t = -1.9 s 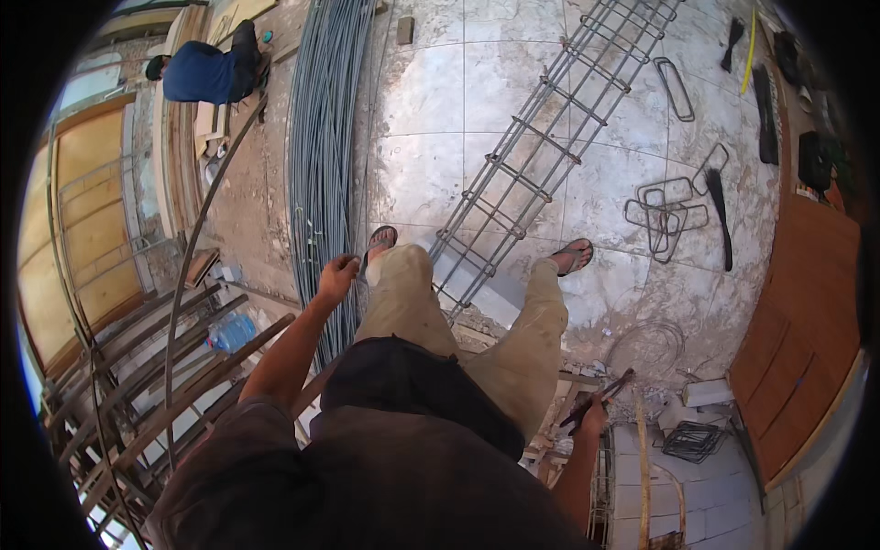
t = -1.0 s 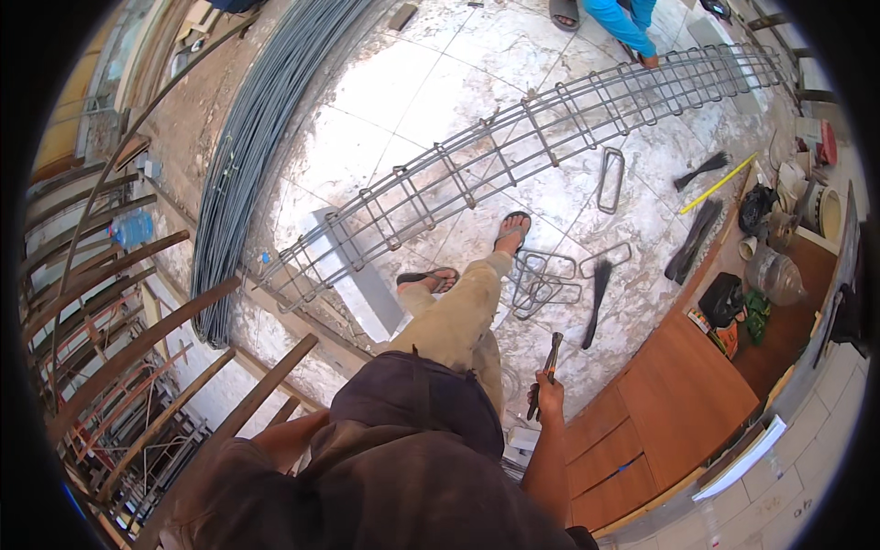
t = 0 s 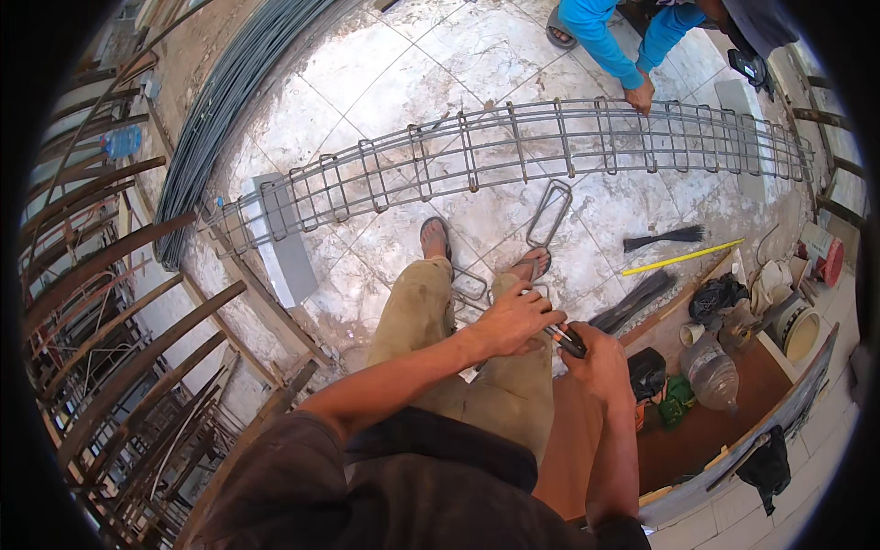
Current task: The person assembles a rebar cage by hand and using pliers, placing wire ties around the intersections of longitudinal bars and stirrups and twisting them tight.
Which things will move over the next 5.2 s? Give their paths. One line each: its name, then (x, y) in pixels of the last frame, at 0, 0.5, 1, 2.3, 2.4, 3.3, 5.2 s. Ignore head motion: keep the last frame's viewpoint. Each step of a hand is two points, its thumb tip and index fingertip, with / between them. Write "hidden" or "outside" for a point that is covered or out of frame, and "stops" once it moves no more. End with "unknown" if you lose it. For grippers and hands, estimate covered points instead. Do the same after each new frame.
long-handled tying pliers: (567, 338) (554, 186) (504, 84) (459, 75) (457, 73) (445, 80) (457, 81)
left hand: (535, 346)/(559, 320) (518, 233)/(518, 199) (471, 120)/(467, 105) (469, 43)/(451, 38) (458, 39)/(455, 34) (442, 47)/(416, 40) (452, 50)/(448, 42)
right hand: (565, 351)/(573, 334) (521, 159)/(527, 155) (499, 67)/(496, 65) (445, 60)/(446, 69) (439, 64)/(444, 67) (427, 86)/(434, 73) (435, 73)/(439, 78)

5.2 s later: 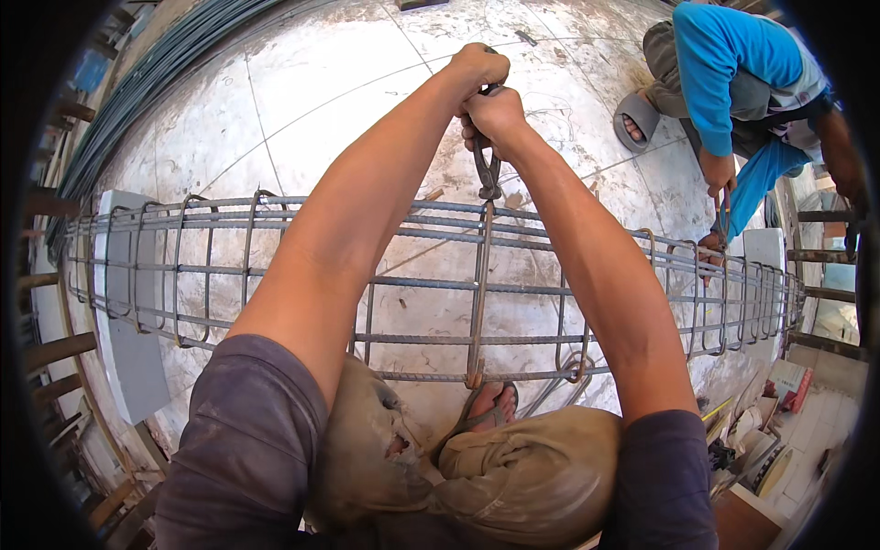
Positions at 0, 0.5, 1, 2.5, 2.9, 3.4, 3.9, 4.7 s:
long-handled tying pliers: (485, 135) (488, 147) (488, 106) (482, 108) (685, 184) (583, 446) (544, 461) (544, 461)
left hand: (500, 77)/(492, 67) (504, 90)/(504, 75) (525, 8)/(513, 29) outside/(502, 26) (508, 195)/(486, 177) (491, 202)/(484, 202) (483, 197)/(478, 197) (487, 203)/(478, 200)
right hand: (461, 100)/(464, 111) (468, 115)/(465, 121) (467, 88)/(480, 96) (456, 91)/(479, 96) (667, 136)/(673, 146) (571, 455)/(583, 454) (607, 447)/(612, 449) (633, 442)/(632, 442)

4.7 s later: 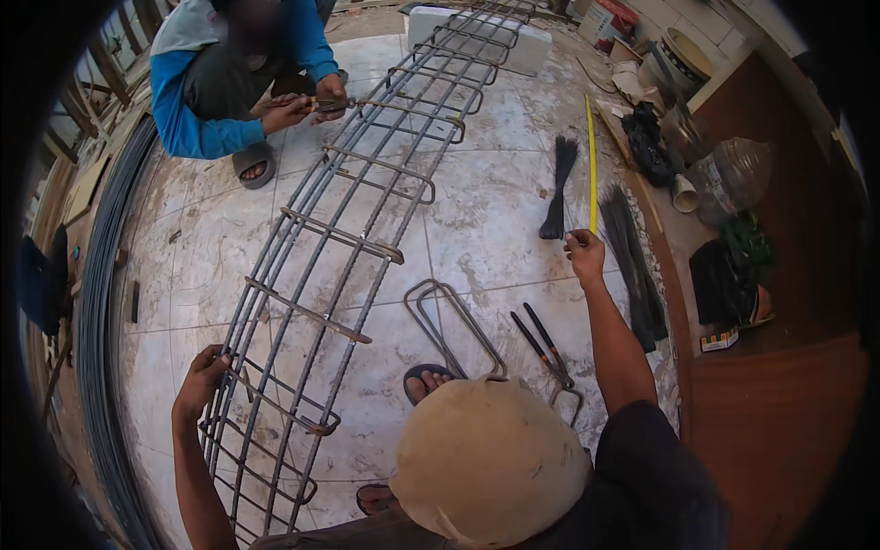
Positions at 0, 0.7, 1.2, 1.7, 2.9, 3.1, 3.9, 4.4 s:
short bundle of black tie wire: (558, 186) (558, 186) (558, 186) (558, 186) (343, 123) (304, 88) (222, 235) (438, 214)
left hand: (229, 355)/(233, 356) (225, 356)/(231, 355) (225, 356)/(232, 354) (227, 356)/(232, 352) (378, 138)/(367, 102) (334, 100)/(330, 115) (285, 205)/(262, 184) (489, 248)/(463, 179)
right hand: (567, 236)/(568, 237) (561, 254)/(564, 250) (558, 248)/(560, 249) (607, 192)/(601, 198) unknown

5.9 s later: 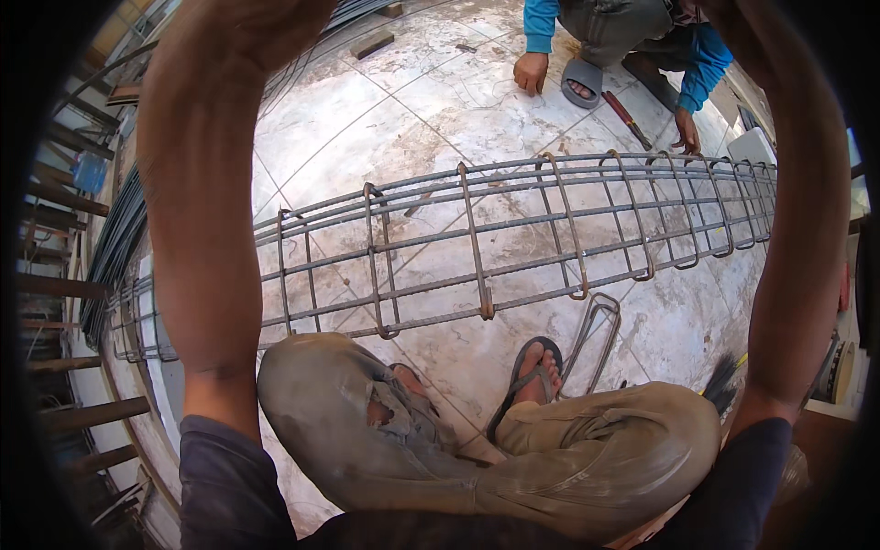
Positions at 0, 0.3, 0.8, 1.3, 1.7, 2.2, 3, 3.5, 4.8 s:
thin wire tie strand: hidden outside (267, 110) (309, 126) (365, 123) (364, 129) (422, 262) (411, 249) (471, 236)

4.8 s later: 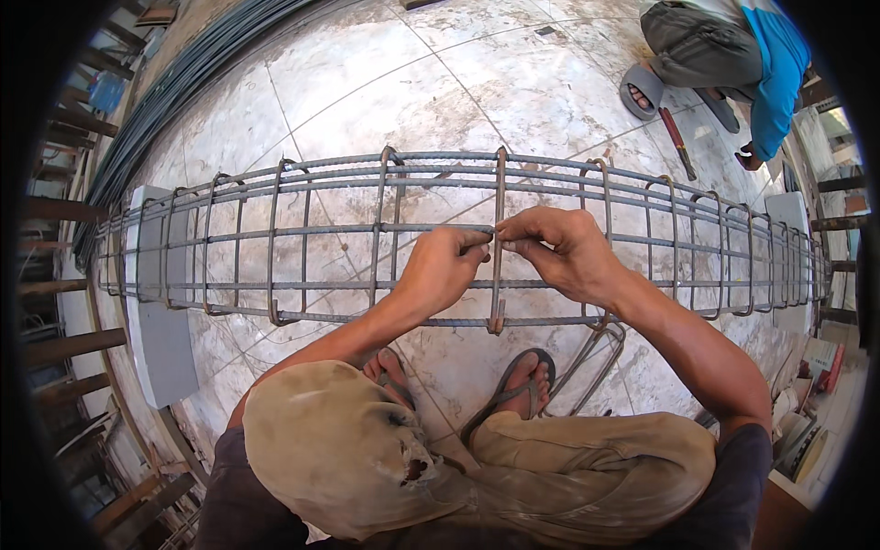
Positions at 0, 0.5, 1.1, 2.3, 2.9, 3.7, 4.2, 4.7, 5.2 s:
long-handled tying pliers: hidden hidden hidden hidden hidden hidden hidden (580, 447) (692, 426)
thin wire tie strand: (495, 234) (504, 236) (504, 229) (506, 156) (509, 197) (518, 215) (446, 136) (456, 121) (472, 133)
left hand: (483, 248)/(489, 240) (503, 229)/(474, 257) (501, 230)/(472, 255) (535, 135)/(538, 128) (507, 229)/(514, 199) (493, 217)/(498, 215) (496, 221)/(491, 209) (475, 212)/(476, 207) (489, 215)/(482, 203)
right hand: (519, 245)/(507, 237) (537, 271)/(521, 262) (509, 240)/(514, 233) (499, 204)/(507, 185) (511, 192)/(507, 193) (471, 230)/(477, 224) (481, 166)/(505, 118) (605, 430)/(620, 435) (686, 437)/(678, 425)

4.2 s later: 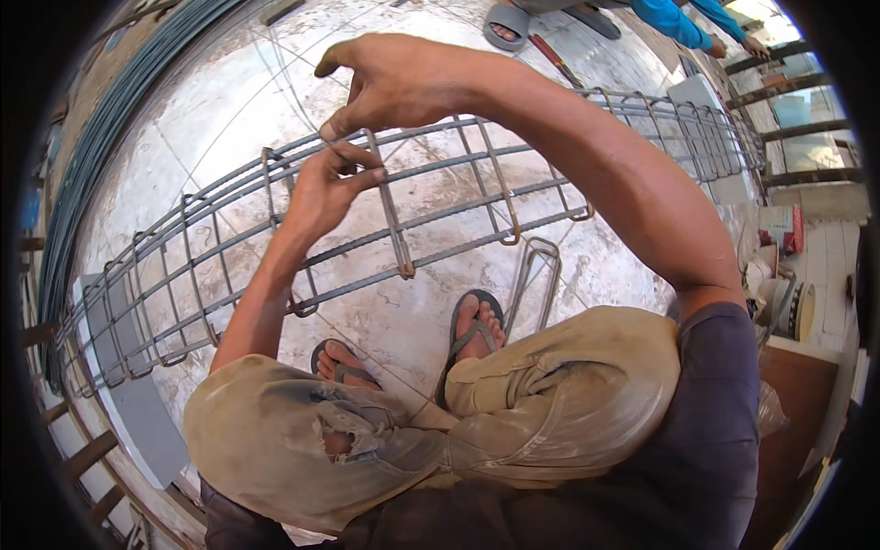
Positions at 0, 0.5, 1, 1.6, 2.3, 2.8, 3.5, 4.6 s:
long-handled tying pliers: hidden (561, 374) (658, 310) (424, 100) (410, 98) (366, 79) (366, 90) (342, 91)
thin wire tie strand: (305, 117) (314, 102) (332, 108) (350, 122) (350, 127) hidden hidden hidden
left hand: (379, 178)/(373, 170) (356, 176)/(358, 172) (368, 173)/(363, 167) (370, 194)/(369, 184) (371, 195)/(369, 184) (414, 2)/(334, 5) (395, 20)/outside (339, 58)/outside
right hand: (332, 125)/(349, 80) (578, 349)/(596, 349) (659, 325)/(646, 316) (431, 78)/(429, 56) (418, 81)/(405, 61) (336, 83)/(333, 92) (326, 97)/(336, 110) (328, 126)/(333, 114)

